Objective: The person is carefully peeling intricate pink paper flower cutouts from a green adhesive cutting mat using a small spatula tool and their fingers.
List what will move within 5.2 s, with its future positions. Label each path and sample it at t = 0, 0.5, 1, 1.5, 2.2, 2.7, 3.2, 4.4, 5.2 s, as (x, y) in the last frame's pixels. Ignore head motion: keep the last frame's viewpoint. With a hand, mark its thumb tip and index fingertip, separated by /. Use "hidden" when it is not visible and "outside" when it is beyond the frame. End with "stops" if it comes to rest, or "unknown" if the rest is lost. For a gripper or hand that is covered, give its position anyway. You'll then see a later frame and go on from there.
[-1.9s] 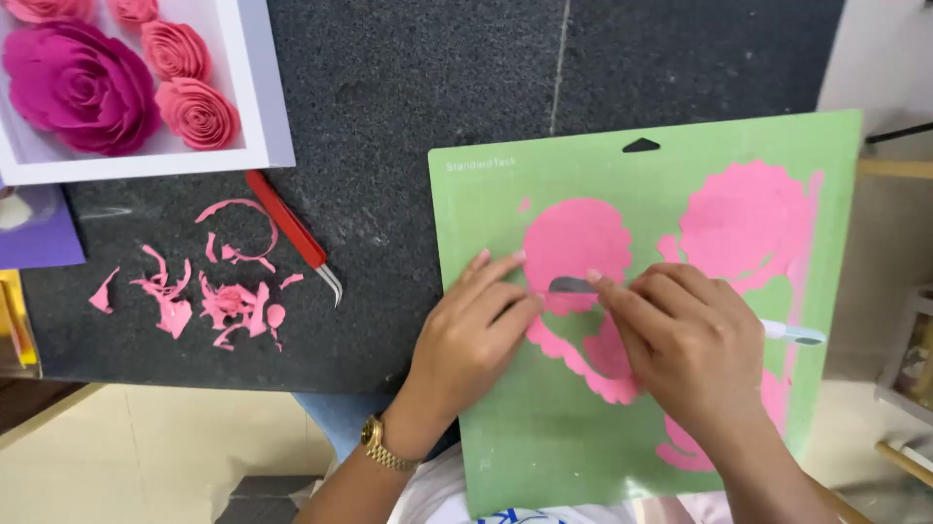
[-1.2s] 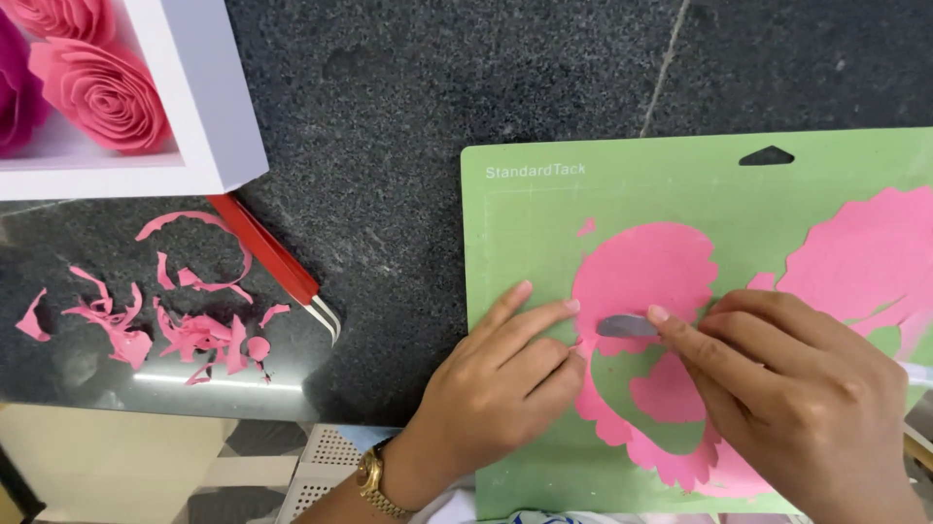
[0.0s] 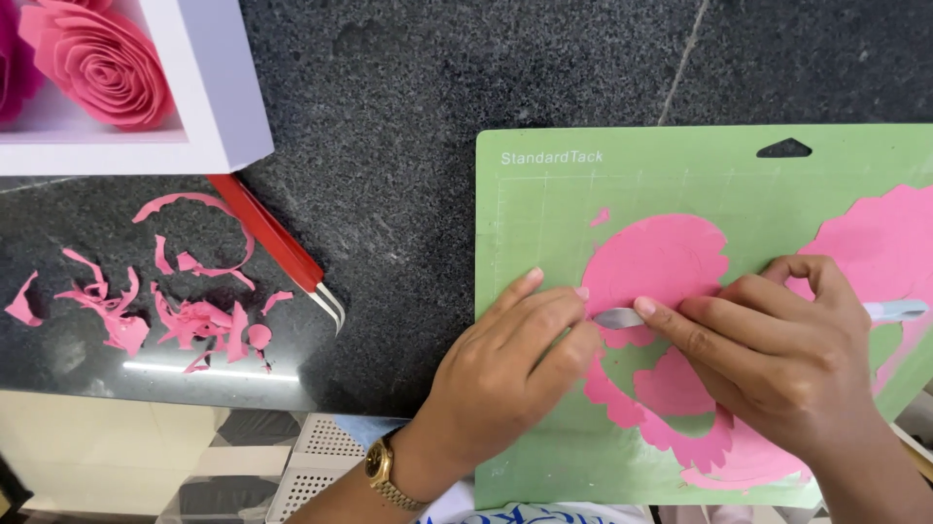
white-handled craft spatula: (758, 314) (754, 313) (753, 315) (768, 323) outside (891, 421) (763, 267) (782, 284) (782, 284)
glue tube with binder clip: hidden hidden hidden hidden outside outside outside (621, 481) outside
small white glue cap: hidden hidden hidden hidden hidden hidden hidden outside (285, 238)
pink scalloped spiral paper cutout: (656, 306) (656, 301) (657, 299) (656, 296) (666, 260) (628, 297) (584, 274) stops
left hand: (582, 336)/(589, 333) (580, 334)/(587, 331) (591, 337)/(587, 331) (580, 340)/(581, 332) (616, 349)/(602, 346) (588, 404)/(596, 360) outside outside (548, 460)/(490, 383)
right hand: (695, 295)/(640, 288) (711, 289)/(646, 275) (699, 301)/(644, 296) (691, 329)/(673, 301) (808, 498)/(826, 484) (880, 415)/(903, 391) (788, 278)/(817, 253) (575, 481)/(579, 505) outside

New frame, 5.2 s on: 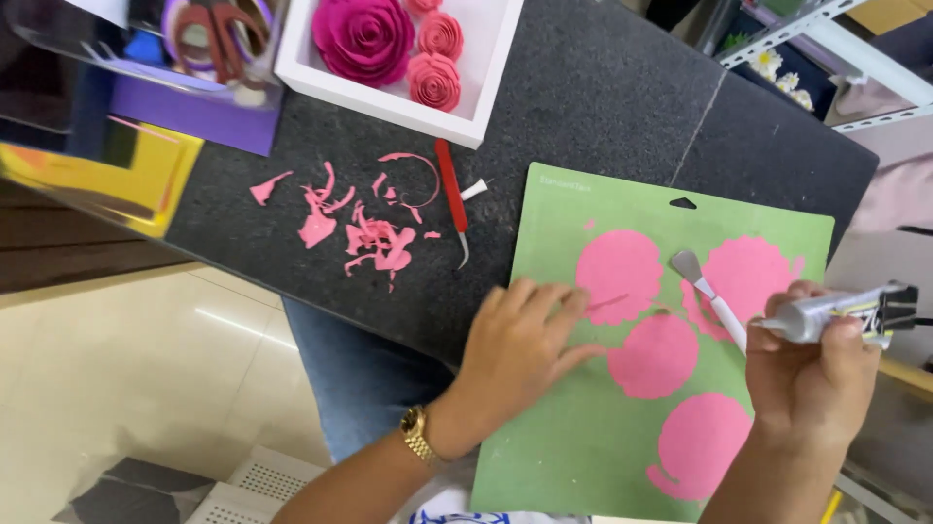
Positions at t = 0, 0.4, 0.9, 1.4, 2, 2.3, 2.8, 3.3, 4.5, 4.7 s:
glue tube with binder clip: (834, 316) (687, 286) (649, 295) (646, 299) (646, 296) (645, 300) (644, 300) (784, 282) (818, 406) (826, 435)
left hand: (607, 357)/(582, 295) (582, 309)/(583, 313) (576, 308)/(578, 316) (576, 306)/(578, 313) (576, 304)/(580, 313) (576, 306)/(580, 313) (576, 306)/(579, 313) (581, 315)/(578, 306) (580, 295)/(563, 261) (597, 294)/(563, 261)
right hand: (844, 323)/(819, 297) (659, 310)/(660, 278) (618, 310)/(631, 285) (616, 313)/(625, 290) (613, 305)/(626, 280) (611, 309)/(624, 295) (609, 310)/(624, 288) (779, 284)/(801, 264) (840, 418)/(810, 396) (848, 450)/(819, 425)

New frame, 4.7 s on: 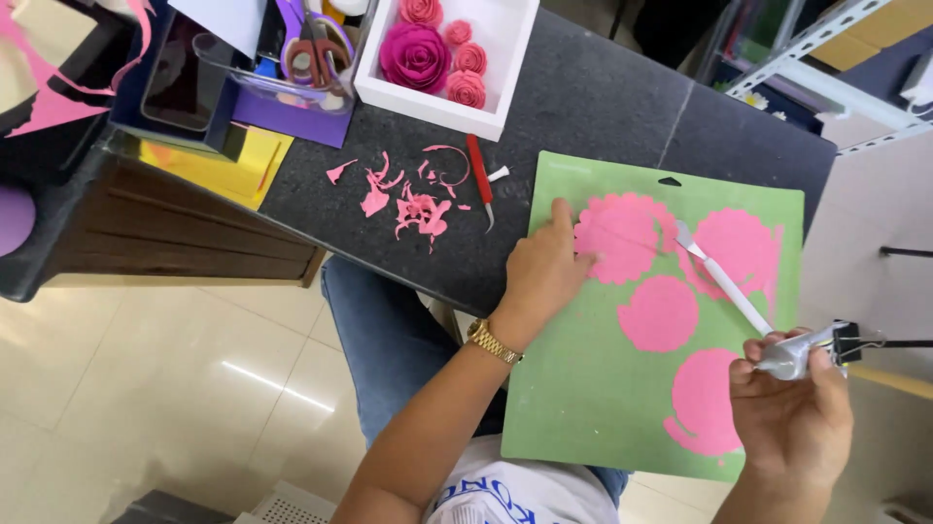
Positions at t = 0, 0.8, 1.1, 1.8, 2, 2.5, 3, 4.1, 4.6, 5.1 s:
white-handled craft spatula: (730, 288) (730, 288) (730, 288) (730, 288) (730, 288) (730, 288) (730, 288) (730, 288) (730, 288) (710, 280)
glue tube with binder clip: (802, 352) (771, 372) (718, 326) (789, 368) (808, 395) (792, 375) (812, 419) (803, 482) (568, 295) (386, 173)
small white glue cap: (497, 173) (497, 173) (497, 173) (503, 179) (514, 177) (590, 260) (734, 476) (705, 474) (511, 311) (426, 254)
left hand: (598, 255)/(568, 228) (578, 240)/(575, 225) (408, 121)/(416, 109) (505, 187)/(490, 178) (502, 173)/(504, 185) (585, 278)/(597, 268) (729, 490)/(756, 467) (710, 495)/(714, 470) (509, 322)/(524, 326) (406, 208)/(387, 186)
right hand: (816, 354)/(792, 339) (786, 383)/(770, 365) (740, 345)/(707, 323) (818, 378)/(785, 360) (840, 398)/(813, 387) (823, 389)/(791, 362) (865, 446)/(826, 403) (795, 518)/(781, 469) (581, 357)/(567, 297) (706, 305)/(724, 289)

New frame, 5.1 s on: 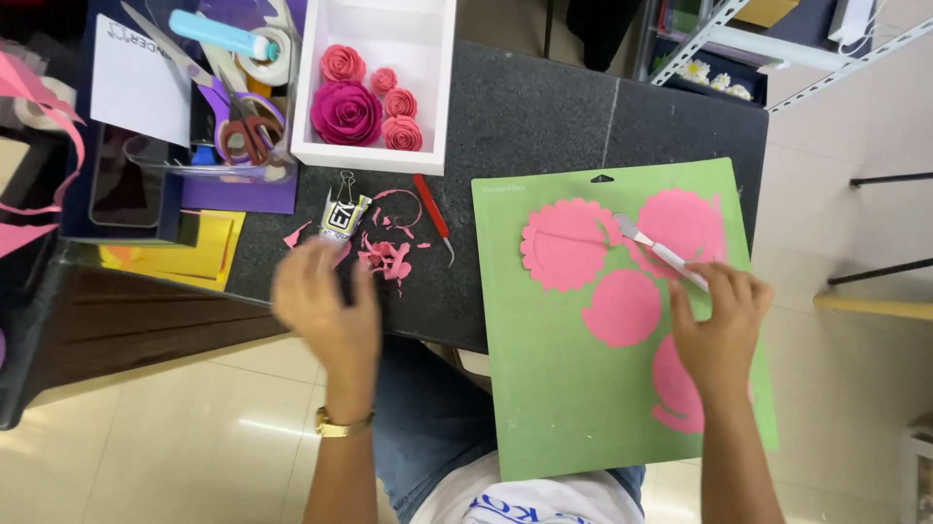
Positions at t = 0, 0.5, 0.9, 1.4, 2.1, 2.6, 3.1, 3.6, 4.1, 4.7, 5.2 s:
green cutting mat: (621, 309) (638, 290) (636, 290) (629, 290) (629, 290) (629, 290) (629, 290) (629, 290) (629, 290) (629, 290) (635, 295)
white-handled craft spatula: (674, 261) (714, 255) (656, 353) (650, 386) (610, 369) (602, 345) (602, 349) (604, 350) (597, 340) (597, 347) (566, 332)
small white glue cap: (390, 295) (318, 261) stops
pink scalloped spiral paper cutout: (566, 243) (573, 237) (556, 281) (551, 285) (554, 284) (545, 288) (542, 290) (546, 293) (545, 292) (559, 309) (560, 287)
left hand: (363, 255)/(337, 240) (557, 311)/(552, 241) (551, 349)/(544, 311) (537, 328)/(534, 330) (541, 325)/(551, 324) (526, 325)/(525, 333) (524, 314)/(520, 326) (518, 305)/(515, 324) (526, 315)/(519, 323) (535, 318)/(533, 285) (530, 330)/(522, 281)
right hand: (671, 287)/(684, 270) (715, 260)/(716, 255) (632, 357)/(634, 339) (633, 374)/(622, 359) (589, 342)/(576, 329) (589, 334)/(569, 324) (593, 342)/(573, 324) (595, 340)/(580, 334) (575, 344)/(566, 331) (583, 348)/(561, 341) (578, 331)/(566, 338)

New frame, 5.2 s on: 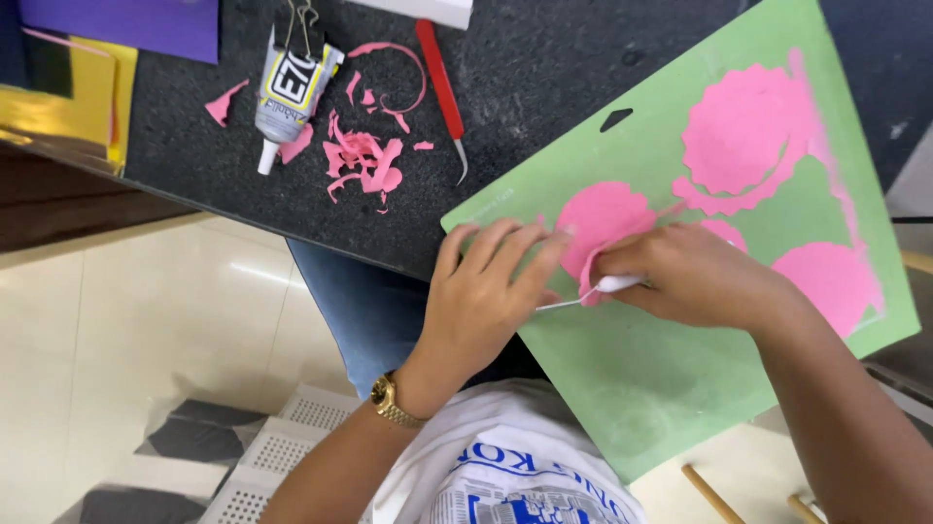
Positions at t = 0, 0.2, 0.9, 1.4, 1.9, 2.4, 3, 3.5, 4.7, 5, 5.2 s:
green cutting mat: (692, 247) (696, 249) (685, 296) (661, 289) (661, 270) (670, 269) (638, 213) (624, 242) (598, 250) stops
white-handled craft spatula: (598, 288) (609, 266) (676, 237) (746, 214) (816, 230) (859, 261) (830, 328) (924, 404) (756, 399) (766, 390) (822, 363)
pink scalloped spiral paper cutout: (606, 233) (635, 236) (759, 269) (837, 264) outside outside (931, 363) (789, 390) (802, 416) (835, 388) (834, 372)
left hand: (558, 290)/(565, 233) (587, 294)/(573, 267) (586, 276)/(622, 222) (630, 312)/(657, 223) (682, 244)/(732, 202) (671, 311)/(734, 217) (711, 286)/(739, 244) (697, 311)/(680, 308) (730, 379)/(718, 367) (719, 363)/(718, 366) (727, 365)/(720, 364)
right hand: (616, 294)/(599, 300) (616, 274)/(604, 262) (660, 263)/(666, 260) (708, 239)/(724, 247) (766, 265)/(782, 262) (791, 286)/(840, 306) (770, 313)/(778, 323) (895, 395)/(897, 374) (715, 396)/(717, 406) (728, 401)/(741, 382) (782, 356)/(797, 346)

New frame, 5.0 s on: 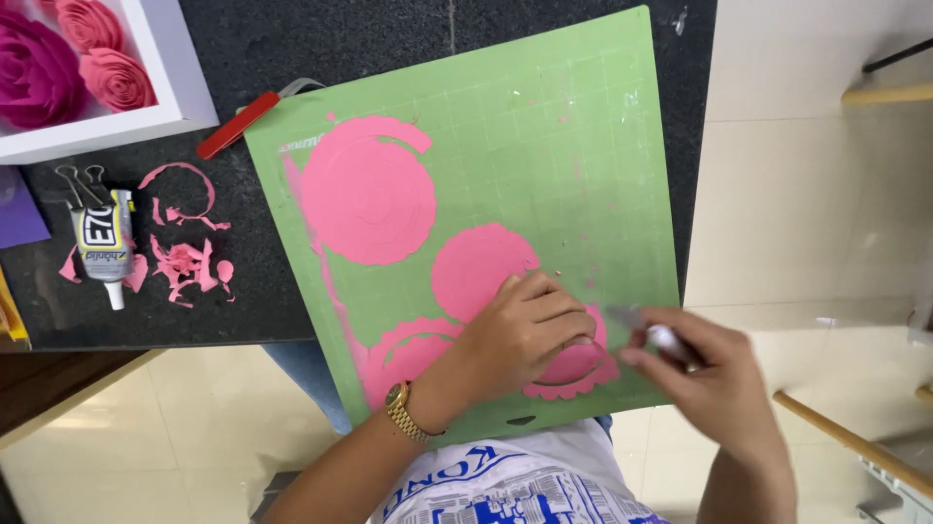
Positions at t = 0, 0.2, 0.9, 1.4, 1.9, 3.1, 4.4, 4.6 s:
green cutting mat: (478, 245) (478, 245) (496, 258) (635, 242) (540, 189) (580, 222) (632, 269) (630, 276)
white-handled craft spatula: (656, 335) (709, 287) (705, 340) (774, 405) (649, 389) (574, 295) (676, 192) (673, 199)
pink scalloped spiral paper cutout: (570, 354) (568, 336) (583, 414) (583, 414) (429, 311) (450, 320) (559, 189) (553, 202)
left hand: (584, 328)/(586, 331) (590, 327)/(588, 328) (521, 351)/(496, 293) (571, 335)/(589, 296) (514, 340)/(486, 270) (520, 351)/(489, 303) (545, 329)/(505, 205) (541, 333)/(507, 207)
right hand: (623, 357)/(630, 334) (668, 293)/(681, 277) (667, 340)/(698, 313) (724, 389)/(740, 386) (633, 395)/(628, 361) (586, 304)/(556, 280) (667, 200)/(656, 182) (656, 198)/(643, 180)

